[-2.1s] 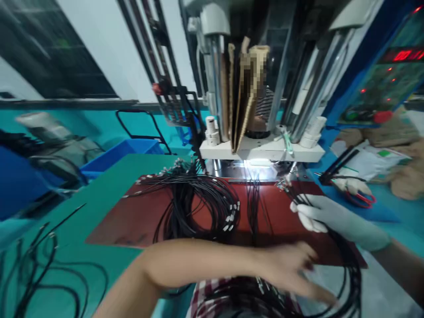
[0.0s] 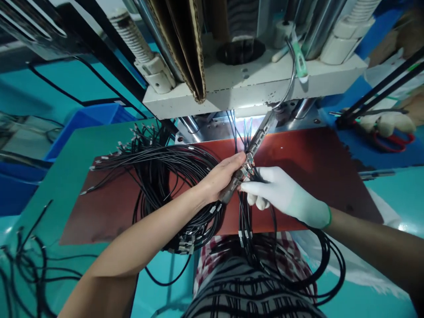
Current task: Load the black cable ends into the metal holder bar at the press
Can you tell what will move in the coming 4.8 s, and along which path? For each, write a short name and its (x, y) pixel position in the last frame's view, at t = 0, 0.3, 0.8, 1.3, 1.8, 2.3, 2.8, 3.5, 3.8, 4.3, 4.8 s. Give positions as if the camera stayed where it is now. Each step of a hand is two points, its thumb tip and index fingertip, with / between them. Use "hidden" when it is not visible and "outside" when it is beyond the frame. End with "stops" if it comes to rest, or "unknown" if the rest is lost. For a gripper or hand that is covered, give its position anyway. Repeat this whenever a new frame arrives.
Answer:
bunch of black cables with metal plugs: (319, 240) (315, 246) (313, 239) (310, 236) (308, 235) (313, 233) (311, 235) (309, 234) (312, 236) (310, 233) (315, 231)
left hand: (249, 151)/(251, 166) (247, 158)/(245, 170) (248, 158)/(243, 172) (248, 161)/(245, 174) (252, 165)/(244, 176) (249, 165)/(244, 177) (250, 165)/(244, 177) (244, 162)/(245, 176) (245, 163)/(245, 178) (250, 169)/(242, 180) (248, 168)/(244, 181)
right hand: (241, 186)/(248, 196) (241, 189)/(244, 196) (248, 186)/(256, 189) (242, 186)/(256, 195) (245, 188)/(252, 196) (257, 187)/(256, 186) (249, 182)/(258, 190) (255, 175)/(258, 175) (257, 178)/(266, 186) (254, 175)/(263, 188) (265, 180)/(265, 179)

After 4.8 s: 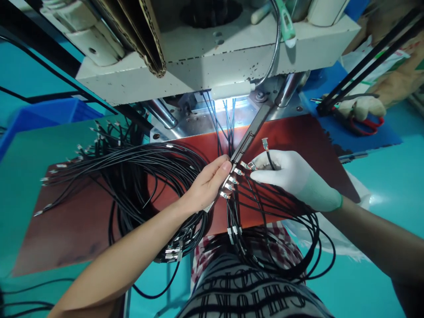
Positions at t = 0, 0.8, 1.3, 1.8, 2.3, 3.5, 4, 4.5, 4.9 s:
metal holder bar: (239, 153) (241, 152) (243, 151) (241, 159) (245, 162) (242, 158) (238, 159) stops
bunch of black cables with metal plugs: (303, 221) (303, 222) (305, 217) (308, 219) (306, 220) (292, 213) (288, 220) (283, 220) (282, 222)
left hand: (232, 162)/(230, 176) (235, 165)/(230, 176) (234, 165)/(229, 177) (236, 165)/(237, 177) (240, 172)/(233, 183) (240, 168)/(231, 180) (237, 165)/(229, 178) stops
right hand: (251, 174)/(251, 172) (246, 160)/(253, 171) (264, 167)/(254, 164) (256, 158)/(265, 171) (257, 162)/(268, 173) (252, 154)/(262, 169) (254, 169)/(257, 164) (251, 166)/(255, 165) (252, 167)/(253, 163)

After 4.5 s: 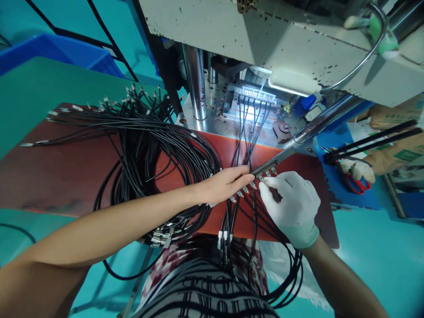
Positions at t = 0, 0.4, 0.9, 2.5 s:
bunch of black cables with metal plugs: (282, 240) (281, 242) (278, 242) (273, 259)
right hand: (265, 183)/(267, 183) (266, 184)/(267, 181) (256, 186)/(259, 192) (244, 201)/(247, 198)

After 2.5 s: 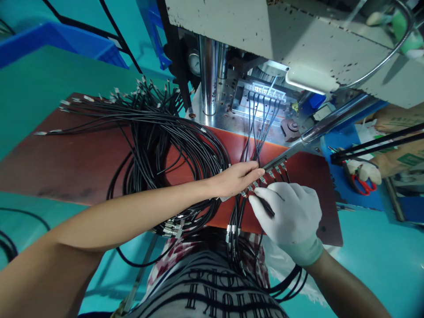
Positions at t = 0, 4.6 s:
metal holder bar: (264, 169) (278, 158)
bunch of black cables with metal plugs: (284, 252) (287, 223)
left hand: (266, 172)/(251, 180) (274, 162)/(273, 161)
right hand: (254, 196)/(257, 194) (372, 226)/(381, 218)

